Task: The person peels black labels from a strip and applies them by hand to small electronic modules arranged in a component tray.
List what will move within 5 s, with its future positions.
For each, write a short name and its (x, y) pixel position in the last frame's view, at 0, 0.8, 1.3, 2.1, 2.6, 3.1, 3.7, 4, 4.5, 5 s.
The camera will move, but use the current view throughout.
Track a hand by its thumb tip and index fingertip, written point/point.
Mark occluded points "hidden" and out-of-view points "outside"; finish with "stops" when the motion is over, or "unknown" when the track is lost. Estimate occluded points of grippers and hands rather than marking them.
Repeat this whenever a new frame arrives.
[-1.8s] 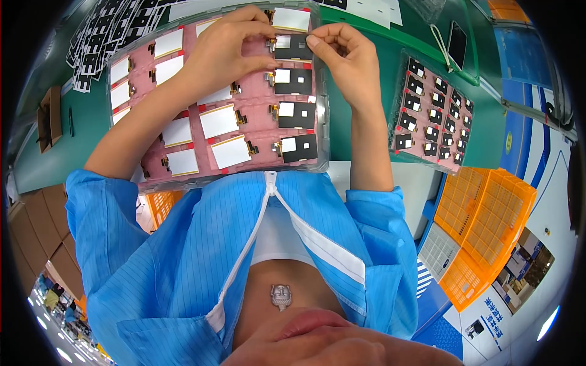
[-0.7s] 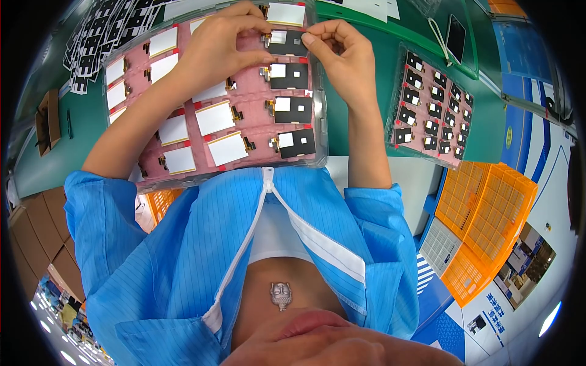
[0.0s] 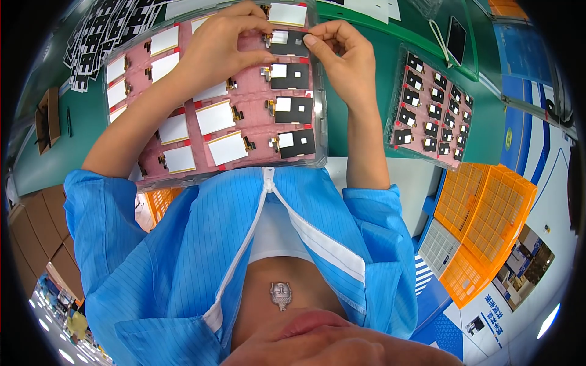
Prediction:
black die-cut label: hidden hidden hidden hidden hidden outside outside outside outside (305, 8)
right hand: (304, 40)/(310, 34) (306, 37)/(309, 32) (305, 36)/(308, 32) (304, 40)/(310, 36) (302, 44)/(329, 13) (305, 45)/(313, 38) outside outside outside (326, 7)/(328, 0)

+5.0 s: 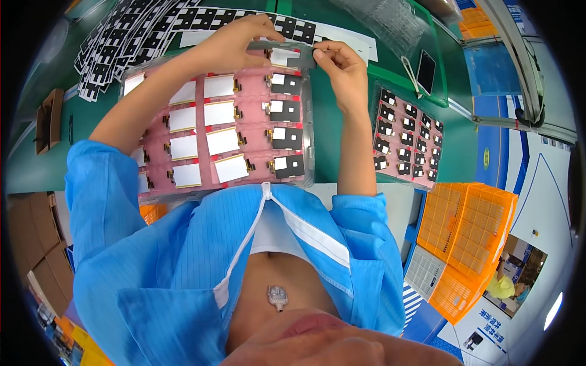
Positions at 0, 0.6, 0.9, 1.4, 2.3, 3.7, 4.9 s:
black die-cut label: (300, 56) (288, 59) stops
left hand: (268, 60)/(280, 42) (269, 70)/(271, 49) (269, 70)/(270, 50) (268, 72)/(271, 52) (266, 71)/(268, 50) (267, 66)/(271, 46) (267, 72)/(270, 51)
right hand: (315, 53)/(316, 47) (300, 55)/(305, 54) (299, 55)/(303, 54) (296, 57)/(299, 54) (294, 57)/(299, 53) (290, 60)/(301, 50) (298, 55)/(297, 52)

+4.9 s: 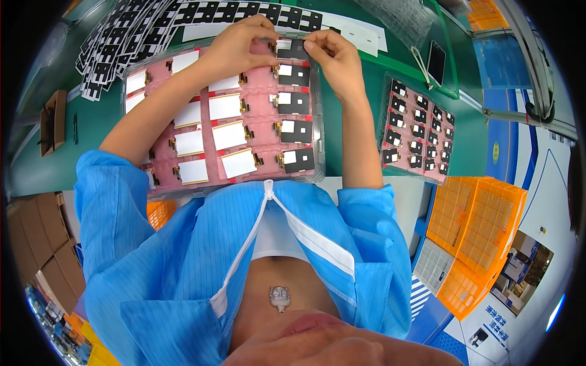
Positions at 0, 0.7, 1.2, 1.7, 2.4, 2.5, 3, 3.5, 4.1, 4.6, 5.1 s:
black die-cut label: (332, 30) (332, 30) (332, 30) (332, 30) (332, 30) (332, 30) (330, 31) (331, 37) (315, 116) (246, 188) (218, 176)
left hand: (274, 62)/(277, 41) (274, 62)/(276, 41) (273, 62)/(275, 42) (274, 62)/(276, 42) (269, 60)/(280, 37) (270, 51)/(284, 29) (294, 17)/(324, 24) (293, 14)/(326, 24) (217, 82)/(233, 71) (230, 173)/(220, 152) (233, 177)/(225, 150)
right hand: (305, 45)/(305, 42) (304, 45)/(302, 42) (302, 44)/(301, 41) (300, 49)/(302, 44) (315, 40)/(318, 39) (345, 32)/(343, 30) (330, 39)/(336, 32) (336, 41)/(338, 40) (342, 105)/(335, 87) (288, 149)/(282, 148) (250, 154)/(247, 146)

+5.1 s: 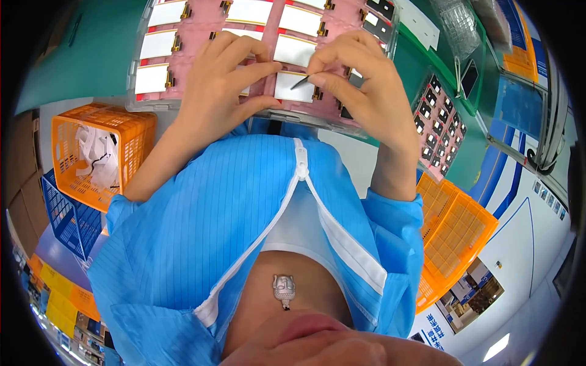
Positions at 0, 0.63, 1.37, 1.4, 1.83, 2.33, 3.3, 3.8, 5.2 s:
black die-cut label: (300, 82) (294, 87) (292, 89) (292, 89) (292, 89) (292, 89) (291, 91) (291, 89) (293, 86)
right hand: (316, 80)/(319, 70) (294, 74)/(294, 72) (286, 77)/(287, 70) (285, 77)/(287, 70) (285, 76)/(287, 69) (285, 76)/(287, 69) (287, 76)/(286, 71) (287, 74)/(291, 71) (444, 32)/(430, 28)

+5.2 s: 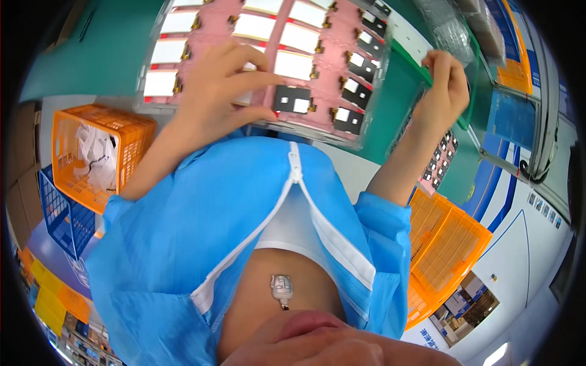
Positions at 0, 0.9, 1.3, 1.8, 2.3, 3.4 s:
black die-cut label: hidden (371, 16) (371, 16) (367, 14) (424, 45) (333, 66)
left hand: (263, 113)/(273, 79) (346, 12)/(368, 3) (348, 10)/outside (348, 12)/(368, 4) (344, 0)/outside (268, 83)/(278, 54)
right hand: (428, 48)/(415, 45) (375, 17)/(379, 13) (404, 19)/(405, 18) (374, 17)/(379, 16) (424, 42)/(427, 35) (342, 71)/(335, 60)

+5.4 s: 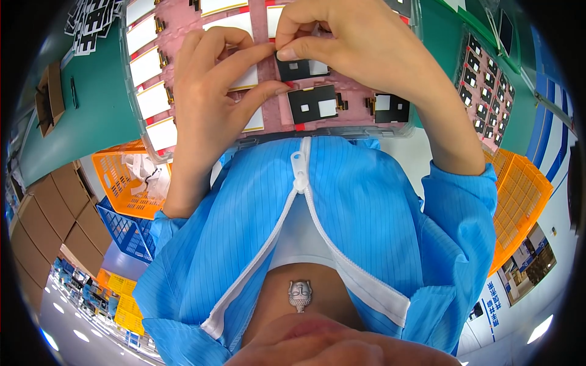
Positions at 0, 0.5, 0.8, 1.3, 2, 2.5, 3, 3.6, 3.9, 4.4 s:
left hand: (274, 88)/(270, 48) (274, 90)/(270, 50) (278, 87)/(273, 49) (285, 86)/(273, 49) (274, 76)/(259, 52) outside outside outside outside outside
right hand: (293, 42)/(292, 36) (291, 47)/(296, 37) (294, 46)/(296, 41) (302, 56)/(306, 46) (319, 22)/(337, 15) outside outside outside outside outside

